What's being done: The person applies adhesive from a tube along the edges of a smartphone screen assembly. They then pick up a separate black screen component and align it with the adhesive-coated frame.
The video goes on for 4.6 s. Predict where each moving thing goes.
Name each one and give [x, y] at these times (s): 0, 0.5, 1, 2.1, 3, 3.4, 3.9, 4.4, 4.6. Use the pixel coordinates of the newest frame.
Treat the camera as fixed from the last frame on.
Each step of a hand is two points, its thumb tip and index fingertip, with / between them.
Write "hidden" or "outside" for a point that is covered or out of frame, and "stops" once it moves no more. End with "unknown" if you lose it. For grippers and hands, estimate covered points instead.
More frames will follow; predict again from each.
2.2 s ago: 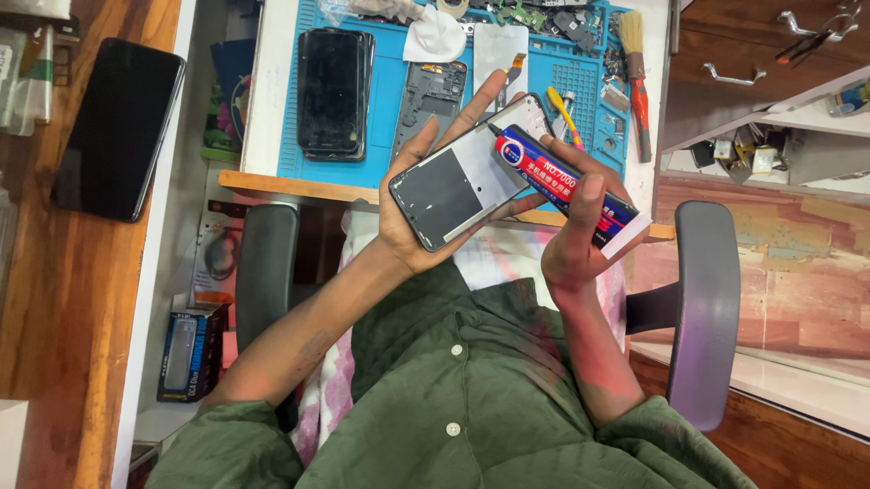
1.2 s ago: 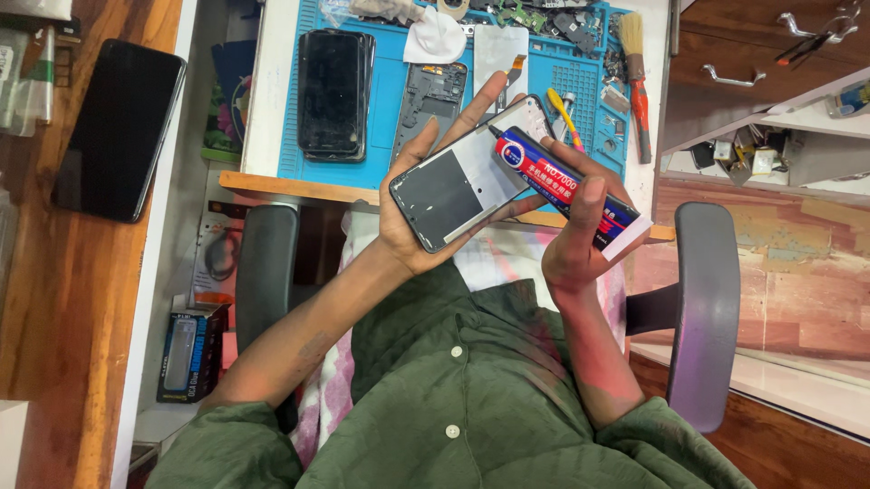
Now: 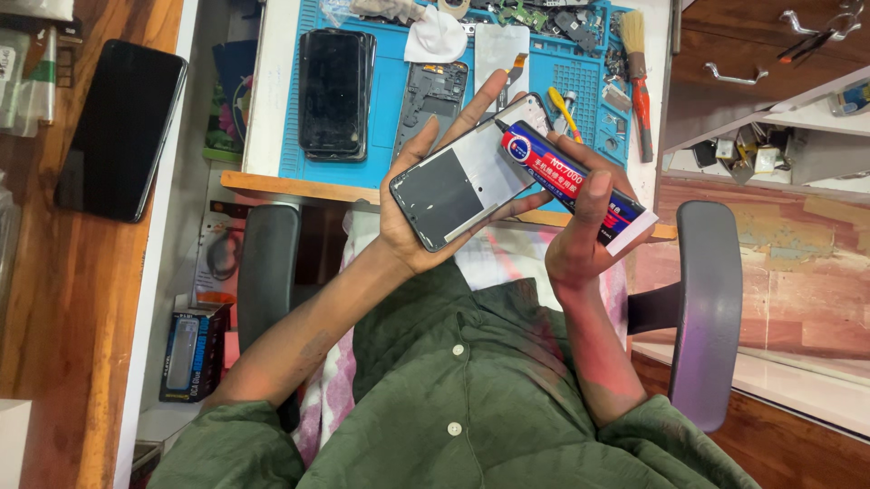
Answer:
blue and red adhesive tube: [575, 183] [575, 185] [576, 184] [579, 184] [606, 196] [592, 194] [598, 192] [590, 195] [602, 190]
left hand: [430, 113]/[499, 78] [430, 112]/[499, 82] [431, 114]/[499, 82] [427, 113]/[499, 76] [414, 138]/[508, 77] [419, 133]/[511, 79] stops
right hand: [603, 178]/[571, 143] [599, 179]/[569, 144] [603, 180]/[572, 143] [606, 177]/[575, 142] [639, 197]/[603, 151] [618, 188]/[583, 149] [625, 187]/[590, 146] [615, 190]/[584, 151] [628, 186]/[599, 147]

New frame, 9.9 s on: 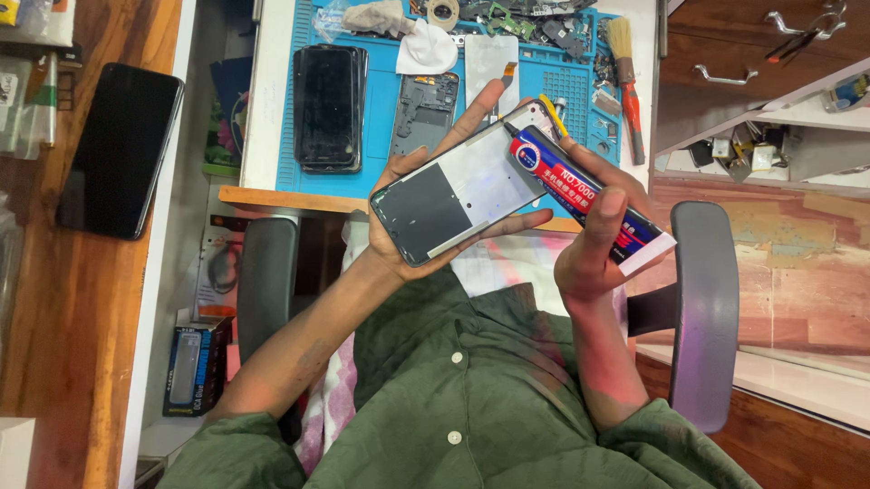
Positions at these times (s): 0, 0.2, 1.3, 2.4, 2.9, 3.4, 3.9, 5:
right hand: [613, 193]/[585, 152] [627, 191]/[592, 151] [618, 192]/[589, 151] [630, 187]/[599, 146] [627, 189]/[595, 148] stops

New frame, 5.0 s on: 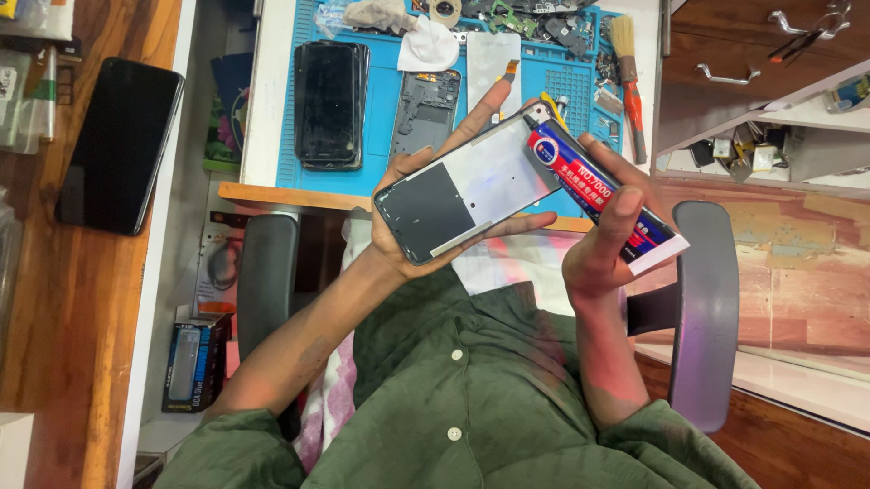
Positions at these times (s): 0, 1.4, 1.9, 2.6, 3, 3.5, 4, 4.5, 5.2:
right hand: [634, 193]/[602, 149] [608, 206]/[596, 156] [615, 203]/[600, 152] [622, 201]/[605, 152] [623, 203]/[606, 150] [640, 199]/[621, 145] [633, 200]/[612, 149] stops

